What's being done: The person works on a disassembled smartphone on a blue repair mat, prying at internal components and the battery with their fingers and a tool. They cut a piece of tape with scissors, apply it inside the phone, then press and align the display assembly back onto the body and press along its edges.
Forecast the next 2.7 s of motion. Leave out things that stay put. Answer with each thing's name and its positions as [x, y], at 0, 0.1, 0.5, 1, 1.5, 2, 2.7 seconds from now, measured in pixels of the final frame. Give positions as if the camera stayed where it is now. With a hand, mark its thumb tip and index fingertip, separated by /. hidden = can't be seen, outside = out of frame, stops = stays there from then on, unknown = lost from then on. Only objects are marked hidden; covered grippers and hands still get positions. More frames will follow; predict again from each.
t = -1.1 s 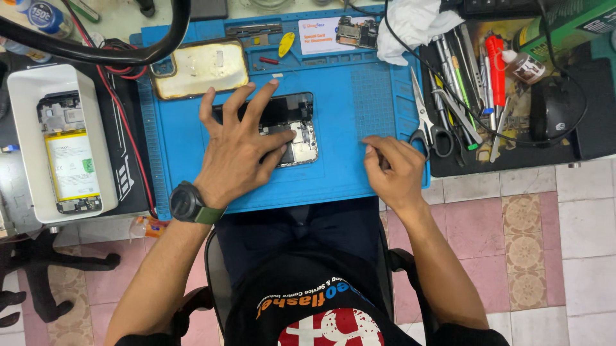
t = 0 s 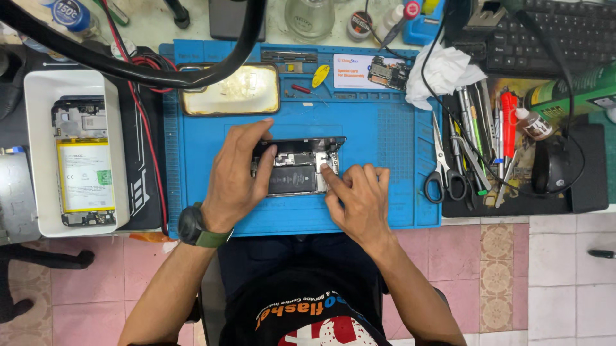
left hand: [273, 152]/[273, 125] [273, 149]/[275, 125] [272, 152]/[285, 137] [273, 158]/[286, 146] [275, 152]/[285, 139] stops
right hand: [332, 189]/[322, 166] [332, 188]/[322, 166] [333, 190]/[324, 167] [332, 190]/[324, 169] [332, 191]/[322, 171] [328, 192]/[321, 173] [334, 198]/[327, 183]

